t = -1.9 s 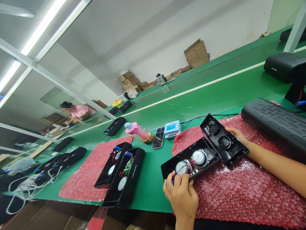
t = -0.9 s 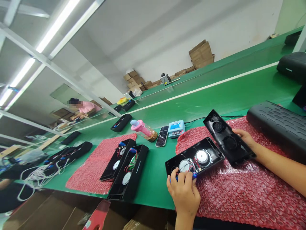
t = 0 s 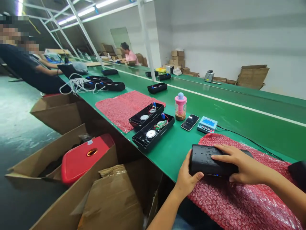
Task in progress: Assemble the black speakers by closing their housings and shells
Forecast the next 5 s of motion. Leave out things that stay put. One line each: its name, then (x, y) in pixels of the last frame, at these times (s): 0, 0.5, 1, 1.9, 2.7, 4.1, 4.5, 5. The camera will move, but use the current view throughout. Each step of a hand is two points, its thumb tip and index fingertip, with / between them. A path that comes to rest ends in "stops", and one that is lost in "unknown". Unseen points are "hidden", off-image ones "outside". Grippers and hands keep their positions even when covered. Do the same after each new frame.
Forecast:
black speaker housing: (219, 161) (220, 164) (222, 162) (223, 149) (222, 145) (223, 147) (220, 147) (221, 147)
black speaker with patterned shell: (299, 174) (299, 174) (299, 174) (299, 174) (299, 174) outside outside outside
left hand: (202, 174)/(190, 150) (204, 176)/(192, 150) (202, 175)/(191, 151) (215, 161)/(212, 137) (214, 156)/(214, 133) (215, 150)/(218, 130) (212, 152)/(211, 135) (212, 153)/(212, 135)
right hand: (234, 177)/(212, 157) (229, 178)/(212, 158) (234, 154)/(231, 133) (222, 139)/(215, 136) (223, 143)/(216, 135) outside outside outside

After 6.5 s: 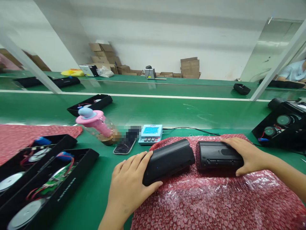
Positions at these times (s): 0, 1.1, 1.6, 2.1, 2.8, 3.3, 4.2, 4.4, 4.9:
black speaker with patterned shell: (225, 157) (162, 226) (159, 225) (157, 225) (164, 222) (164, 224) (163, 220) stops
left hand: (156, 178)/(151, 154) (161, 179)/(154, 150) stops
right hand: (236, 169)/(220, 142) (189, 226)/(159, 201) (186, 227)/(180, 208) (183, 222)/(165, 217) (185, 228)/(166, 224) (189, 226)/(168, 225) outside/(156, 229) outside/(161, 226) outside/(161, 227)

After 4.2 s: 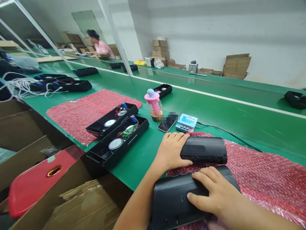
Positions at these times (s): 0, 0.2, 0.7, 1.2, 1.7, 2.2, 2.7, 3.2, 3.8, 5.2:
left hand: (191, 163)/(190, 136) (191, 163)/(190, 136) (191, 161)/(192, 136) (188, 161)/(192, 146) (187, 158)/(191, 144) (187, 157)/(190, 143) (187, 156)/(198, 141) (187, 156)/(193, 136) (189, 156)/(189, 144) (189, 155)/(188, 146)
right hand: (202, 226)/(185, 199) (203, 221)/(189, 199) (207, 219)/(188, 199) (207, 221)/(190, 201) (206, 225)/(191, 200) (202, 229)/(191, 201) (201, 227)/(191, 202) (201, 226)/(191, 203) (203, 228)/(191, 203) (208, 223)/(193, 203)

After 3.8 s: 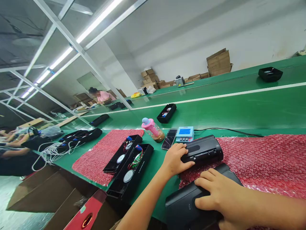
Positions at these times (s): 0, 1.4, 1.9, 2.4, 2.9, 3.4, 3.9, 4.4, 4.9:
left hand: (193, 164)/(189, 153) (193, 163)/(189, 155) (193, 164)/(189, 155) (193, 164)/(189, 156) (193, 164)/(189, 156) (193, 164)/(189, 156) (193, 164)/(189, 156) (193, 164)/(189, 155) (189, 158)/(190, 142)
right hand: outside/(201, 209) (223, 225)/(203, 209) (222, 226)/(204, 211) (221, 227)/(204, 210) (220, 226)/(204, 209) (221, 226)/(204, 209) (222, 228)/(205, 209) (221, 225)/(204, 210) outside/(204, 211)

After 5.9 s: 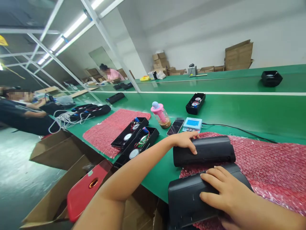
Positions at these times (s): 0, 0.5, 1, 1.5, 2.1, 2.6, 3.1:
black speaker with patterned shell: (208, 194) (209, 190) (209, 185) (209, 181) stops

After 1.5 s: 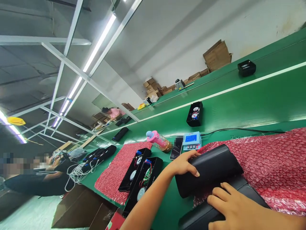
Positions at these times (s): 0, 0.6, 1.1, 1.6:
right hand: (212, 229)/(206, 225) (210, 227)/(211, 212) (210, 225)/(210, 215) (212, 227)/(207, 226)

